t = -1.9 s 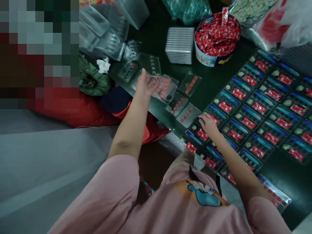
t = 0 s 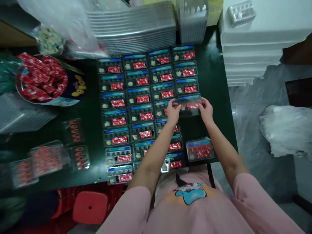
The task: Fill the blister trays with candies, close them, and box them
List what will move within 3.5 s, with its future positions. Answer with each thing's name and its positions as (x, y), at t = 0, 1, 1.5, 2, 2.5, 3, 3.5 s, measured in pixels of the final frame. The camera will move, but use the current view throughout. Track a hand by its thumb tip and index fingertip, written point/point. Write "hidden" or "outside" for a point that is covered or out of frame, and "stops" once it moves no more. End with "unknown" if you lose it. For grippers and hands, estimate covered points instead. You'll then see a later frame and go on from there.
clear lid with red pieces: (188, 105) (203, 138) (203, 147) (203, 153) stops
clear lid with red pieces: (79, 158) (79, 158) (79, 158) (79, 158) (86, 156) (90, 161) (92, 163)
blister tray with red candy: (189, 104) (203, 139) (204, 149) (204, 154) stops
left hand: (181, 106)/(176, 100) (192, 138)/(188, 128) (192, 150)/(192, 140) (168, 153)/(162, 142) (96, 162)/(77, 161) (99, 172)/(95, 162) (94, 175)/(93, 168)
right hand: (200, 104)/(200, 98) (216, 136)/(217, 128) (214, 150)/(216, 142) (212, 149)/(218, 139) (131, 168)/(129, 164) (103, 157)/(93, 152) (94, 155)/(90, 152)

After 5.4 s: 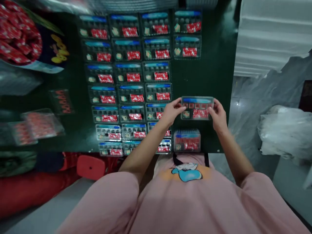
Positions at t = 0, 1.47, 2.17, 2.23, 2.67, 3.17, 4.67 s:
clear lid with red pieces: (197, 107) (186, 144) stops
clear lid with red pieces: hidden (41, 130) (51, 126) (54, 120) (150, 103) (171, 57) (201, 85)
blister tray with red candy: (197, 109) (186, 145) stops
blister tray with red candy: (188, 48) (188, 48) (188, 48) (188, 48) (188, 48) (188, 48) (200, 86)
left hand: (185, 109)/(181, 99) (58, 137)/(44, 137) (49, 137)/(51, 136) (53, 135)/(58, 132) (133, 111)/(134, 103) (155, 55)/(151, 49) unknown

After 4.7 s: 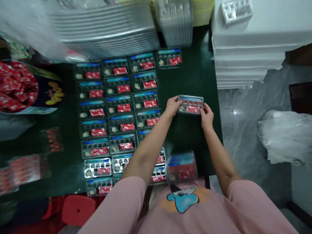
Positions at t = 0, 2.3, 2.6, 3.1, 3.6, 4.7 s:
clear lid with red pieces: (191, 105) (182, 170) stops
clear lid with red pieces: (52, 140) (57, 146) (46, 159) (128, 126) (140, 116) (188, 113)
blister tray with red candy: (191, 106) (182, 171) stops
blister tray with red candy: (170, 58) (170, 58) (170, 58) (170, 58) (170, 58) (187, 110)
right hand: (201, 108)/(203, 102) (101, 173)/(107, 161) (79, 156)/(87, 156) (139, 126)/(145, 121) (163, 80)/(161, 70) (199, 115)/(200, 106)

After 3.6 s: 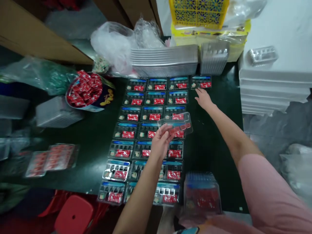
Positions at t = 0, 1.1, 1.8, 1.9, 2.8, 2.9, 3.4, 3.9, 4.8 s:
clear lid with red pieces: (175, 125) (217, 130) (213, 126) (216, 127) (214, 135) (214, 132) (212, 129) (211, 127) (214, 182)
blister tray with red candy: (201, 83) (211, 128) (210, 127) (213, 127) (213, 128) (213, 128) (210, 130) (210, 128) (214, 181)
left hand: (169, 132)/(167, 125) (205, 129)/(200, 122) (201, 126)/(199, 120) (203, 126)/(201, 121) (203, 135)/(200, 131) (203, 133)/(200, 128) (198, 127)/(197, 126) (198, 126)/(197, 124) (199, 182)/(195, 167)
right hand: (195, 98)/(194, 91) (226, 134)/(227, 125) (223, 128)/(223, 121) (227, 128)/(228, 121) (225, 143)/(225, 133) (226, 138)/(226, 131) (222, 132)/(222, 126) (220, 130)/(221, 125) (233, 183)/(230, 166)

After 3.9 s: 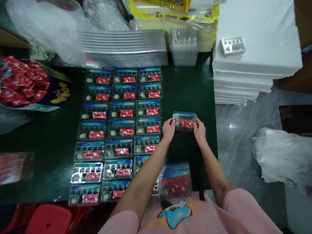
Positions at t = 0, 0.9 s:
clear lid with red pieces: (185, 122) (184, 167)
blister tray with red candy: (185, 122) (183, 172)
left hand: (174, 121)/(173, 119) (169, 174)/(167, 162)
right hand: (194, 124)/(196, 118) (199, 171)/(199, 156)

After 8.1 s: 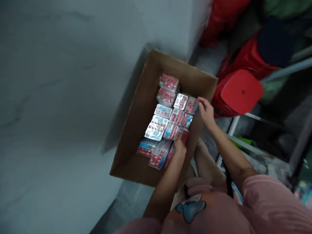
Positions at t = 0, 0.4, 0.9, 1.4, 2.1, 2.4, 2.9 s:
right hand: (198, 103)/(196, 99) (247, 206)/(243, 197) outside outside outside/(311, 193) outside/(311, 185) outside

